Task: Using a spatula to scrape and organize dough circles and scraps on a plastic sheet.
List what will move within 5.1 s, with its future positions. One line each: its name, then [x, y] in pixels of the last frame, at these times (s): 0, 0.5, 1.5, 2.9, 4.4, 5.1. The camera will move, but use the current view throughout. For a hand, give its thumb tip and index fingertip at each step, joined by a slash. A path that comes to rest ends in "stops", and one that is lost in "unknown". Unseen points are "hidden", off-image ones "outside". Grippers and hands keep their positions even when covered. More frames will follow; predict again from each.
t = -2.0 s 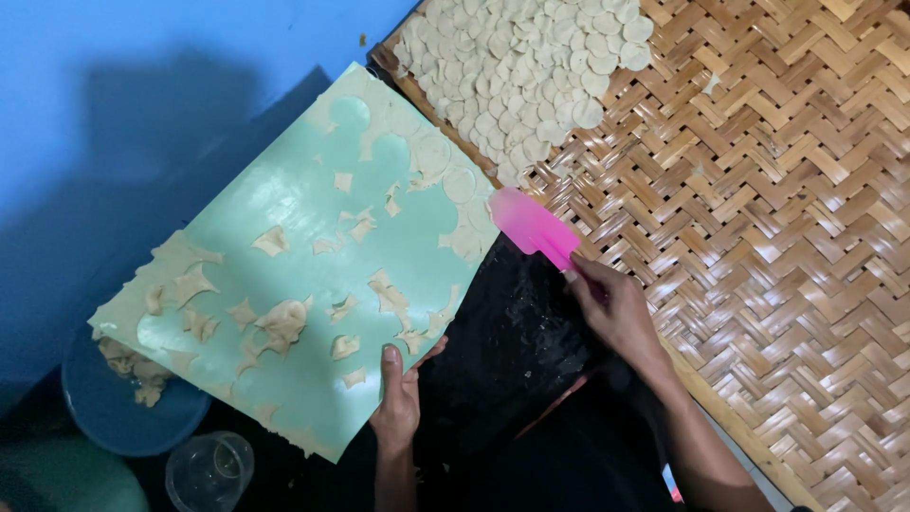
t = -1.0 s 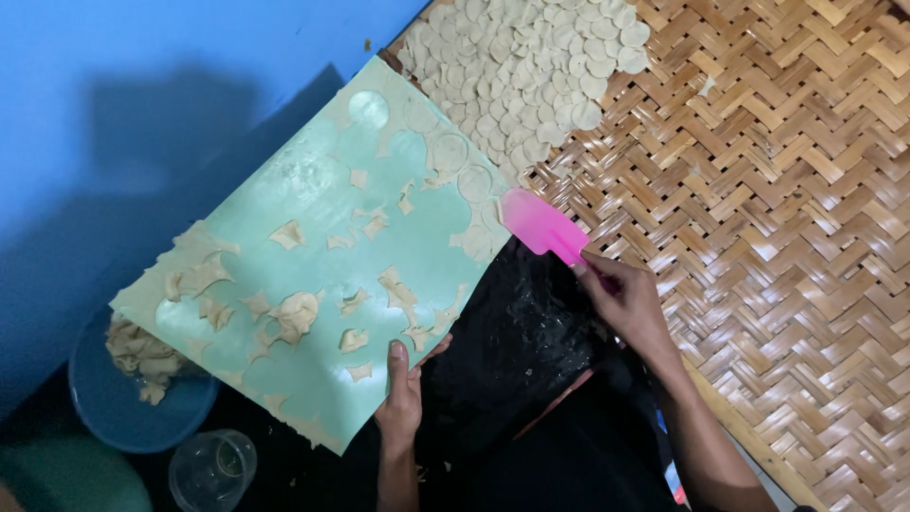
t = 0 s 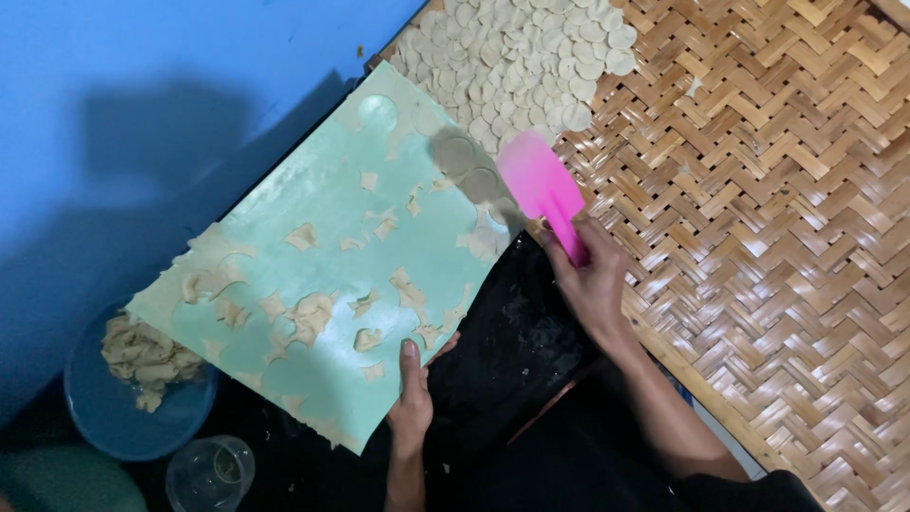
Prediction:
mint green plastic sheet: [333, 262] [349, 262] [355, 258] [385, 206] [341, 234] [342, 242]
pink spatula: [550, 202] [527, 174] [586, 52] [628, 250] [584, 249] [585, 247]
round dough cutout: [483, 242] [496, 246] [489, 245] [539, 216] [501, 214] [500, 222]
round dough cutout: [481, 185] [484, 186] [490, 190] [552, 148] [503, 148] [498, 159]
round dough cutout: [455, 155] [458, 157] [465, 160] [530, 109] [475, 112] [469, 124]
round dough cutout: [428, 121] [432, 122] [439, 125] [506, 62] [443, 69] [437, 83]
left hand: [412, 342]/[431, 327] [427, 342]/[441, 335] [417, 338]/[434, 324] [442, 301]/[468, 286] [430, 325]/[455, 305] [427, 331]/[444, 307]
right hand: [546, 236]/[555, 227] [521, 223]/[535, 219] [588, 110]/[594, 90] [637, 297]/[652, 277] [603, 292]/[616, 270] [604, 284]/[614, 266]

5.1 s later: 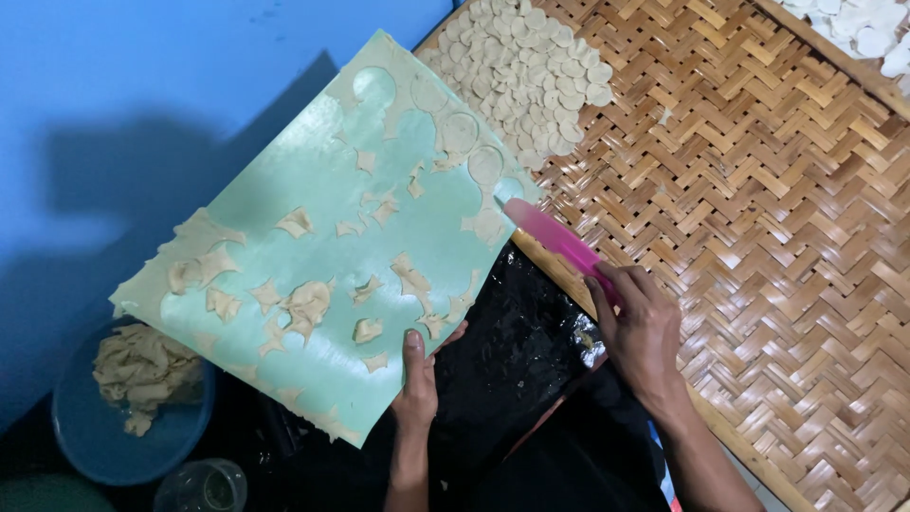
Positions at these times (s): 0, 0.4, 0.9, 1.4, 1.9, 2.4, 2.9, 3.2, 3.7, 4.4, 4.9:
mint green plastic sheet: [334, 245] [337, 252] [345, 256] [353, 256] [359, 253] [363, 256] [362, 259] [362, 261] [387, 265] [403, 242] [420, 241]
pink spatula: [569, 247] [572, 249] [562, 255] [567, 257] [562, 270] [560, 263] [554, 272] [589, 237] [629, 141] [616, 175] [608, 226]
round dough cutout: [488, 225] [485, 232] [492, 241] [499, 245] [496, 251] [501, 252] [488, 255] [536, 202] [585, 110] hidden hidden
round dough cutout: [485, 165] [483, 172] [490, 181] [500, 185] [502, 183] [502, 186] [495, 186] [491, 193] [506, 208] [529, 196] [541, 201]
round dough cutout: [458, 132] [455, 141] [466, 150] [477, 153] [479, 151] [477, 156] [471, 158] [466, 165] [483, 181] [509, 166] [524, 175]
round dough cutout: [428, 94] [425, 105] [438, 114] [449, 117] [451, 113] [451, 121] [444, 126] [441, 136] [459, 151] [490, 135] [507, 146]
left hand: [419, 332]/[434, 309] [415, 336]/[437, 320] [417, 341]/[445, 328] [418, 340]/[422, 311] [416, 337]/[438, 319] [418, 338]/[441, 322] [419, 337]/[439, 321] [420, 336]/[439, 322] [430, 340]/[439, 321] [442, 321]/[432, 295] [460, 318]/[473, 309]
right hand: [588, 282]/[596, 265] [590, 285]/[600, 267] [593, 292]/[594, 281] [595, 289]/[595, 272] [599, 293]/[594, 276] [595, 292]/[592, 277] [586, 300]/[580, 286] [609, 272]/[607, 260] [637, 167]/[650, 162] [634, 215]/[647, 195] [624, 264]/[632, 250]

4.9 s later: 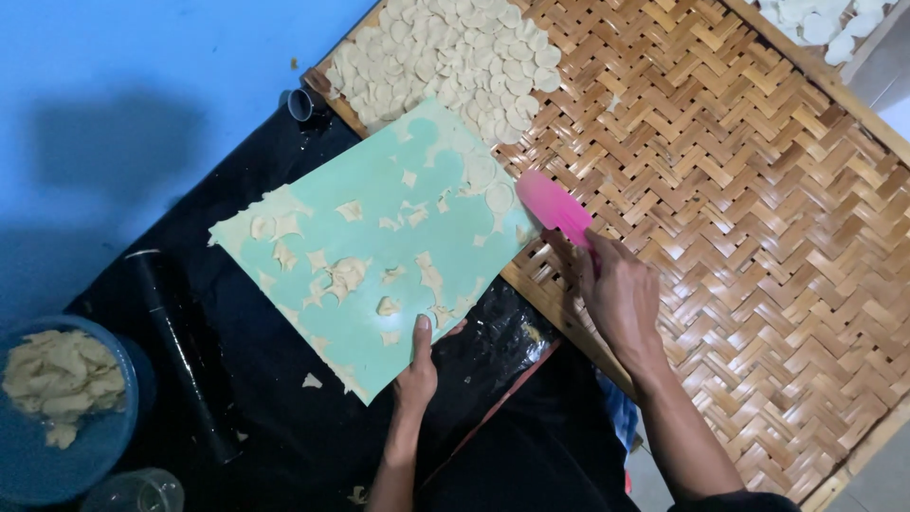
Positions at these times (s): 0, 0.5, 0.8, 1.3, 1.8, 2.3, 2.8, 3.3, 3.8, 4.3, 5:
mint green plastic sheet: [381, 242] [393, 245] [390, 246] [388, 244] [400, 241] [404, 245] [403, 255] stops
pink spatula: [566, 218] [562, 218] [557, 221] [555, 220] [580, 123] [597, 116] [552, 208] [528, 239] [521, 220] [520, 215] [535, 221]
round dough cutout: [500, 196] [504, 200] [503, 201] [505, 194] [538, 97] hidden hidden hidden hidden hidden hidden
left hand: [427, 317]/[439, 307] [433, 314]/[446, 302] [426, 319]/[430, 309] [423, 321]/[418, 306] [432, 327]/[421, 312] [433, 328]/[423, 311] [438, 334]/[425, 316] [435, 333]/[429, 319] [439, 335]/[429, 320] [441, 337]/[424, 321] [441, 338]/[433, 322]
right hand: [583, 254]/[590, 240] [575, 254]/[583, 239] [574, 251]/[582, 235] [587, 251]/[580, 241] [593, 155]/[601, 147] [604, 164]/[611, 139] [568, 247]/[576, 228] [559, 269]/[560, 250] [547, 256]/[549, 235] [540, 251]/[547, 232] [547, 267]/[553, 242]

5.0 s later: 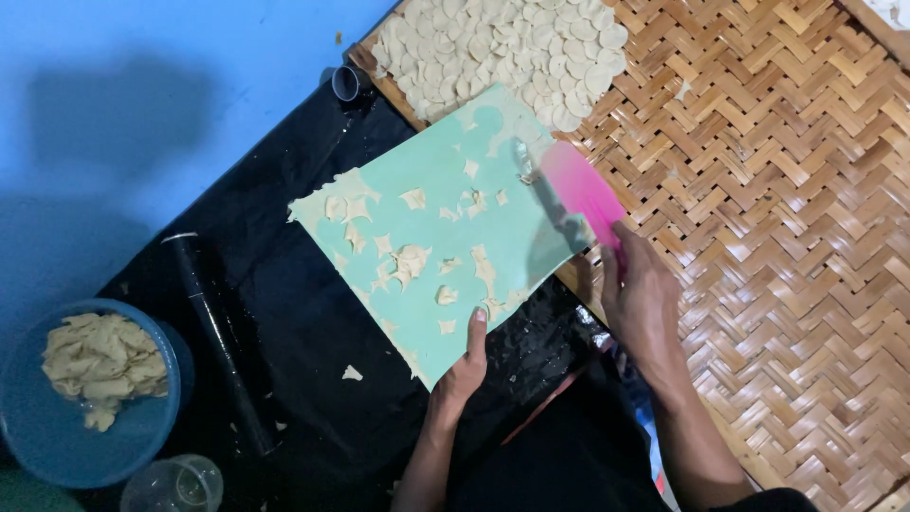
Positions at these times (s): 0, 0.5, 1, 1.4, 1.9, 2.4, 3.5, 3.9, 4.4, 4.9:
mint green plastic sheet: [448, 230] [455, 230] [462, 229] [462, 230] [462, 230] [462, 229] [467, 230] stops
pink spatula: [594, 202] [612, 197] [584, 202] [582, 189] [552, 198] [618, 209] [590, 209] [636, 160] [656, 124] [613, 168]
round dough cutout: hidden [550, 155] hidden hidden hidden [557, 163] [546, 175] [595, 123] [614, 96] hidden
round dough cutout: [526, 125] [533, 125] [540, 127] [541, 127] [535, 129] [540, 132] stops
right hand: [602, 252]/[611, 226] [623, 246]/[629, 222] [602, 251]/[606, 226] [597, 246]/[600, 220] [574, 255]/[574, 221] [622, 264]/[629, 236] [612, 254]/[612, 234] [648, 208]/[652, 195] [663, 167]/[675, 152] [633, 215]/[637, 195]

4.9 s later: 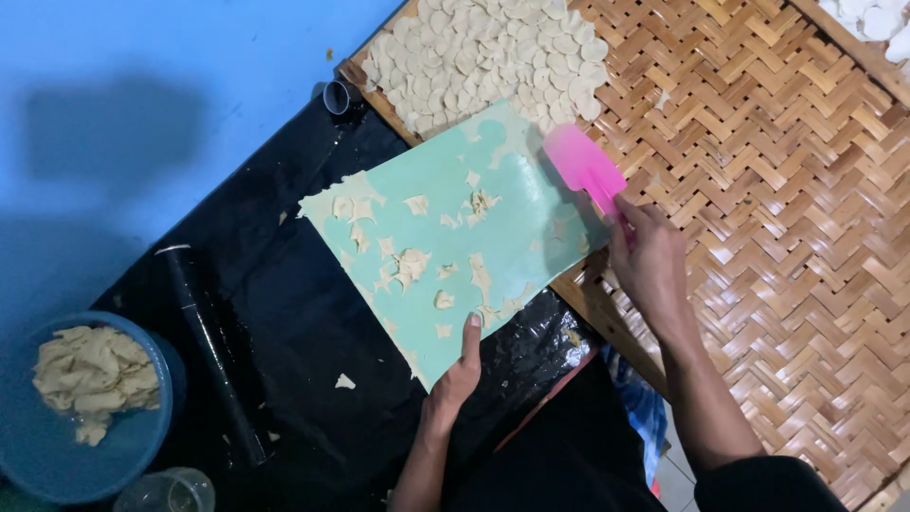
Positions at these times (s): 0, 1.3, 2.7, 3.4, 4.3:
mint green plastic sheet: [456, 236] [466, 238] [399, 302] [320, 269] [320, 269]
pink spatula: [594, 174] [577, 173] [567, 211] [483, 246] [484, 283]
left hand: [476, 320]/[471, 308] [483, 324]/[473, 309] [330, 340]/[331, 318] [323, 386]/[267, 382] [448, 336]/[356, 333]
right hand: [614, 219]/[618, 199] [604, 210]/[603, 193] [592, 251]/[594, 226] [516, 277]/[512, 252] [529, 305]/[508, 280]

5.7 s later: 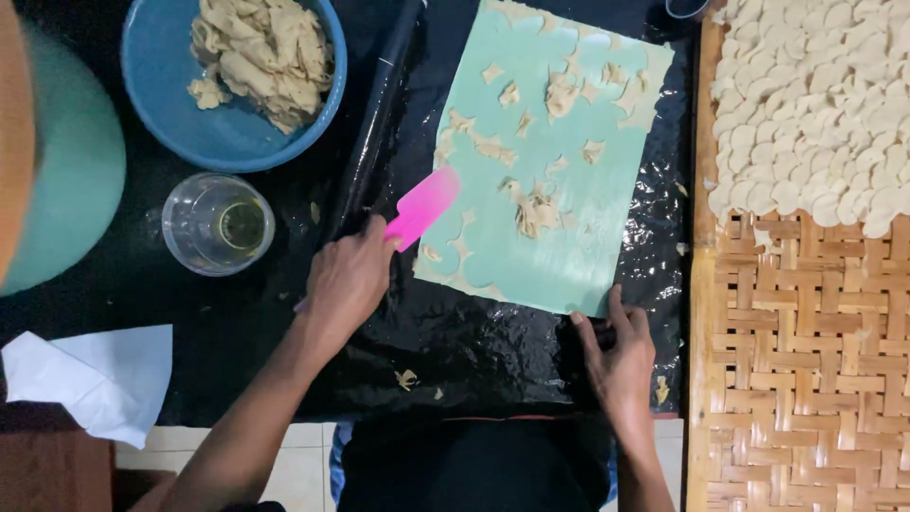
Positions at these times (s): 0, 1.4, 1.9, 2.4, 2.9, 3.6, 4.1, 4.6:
mint green plastic sheet: [540, 159] [565, 148] [561, 156] [559, 162] [570, 184] [555, 198] [547, 210] [547, 210]
pink spatula: [412, 216] [437, 194] [448, 227] [529, 245] [441, 219] [462, 175] [479, 137] [557, 124]
left hand: [397, 242]/[378, 241] [442, 203]/[448, 217] [435, 265]/[430, 250] [511, 279]/[501, 272] [445, 234]/[435, 239] [457, 201]/[443, 200] [483, 161]/[475, 157] [538, 125]/[534, 130]
right hand: [577, 317]/[617, 286] [573, 318]/[605, 286] [579, 309]/[603, 283] [572, 315]/[607, 286] [585, 333]/[627, 293] [598, 339]/[626, 303] stops

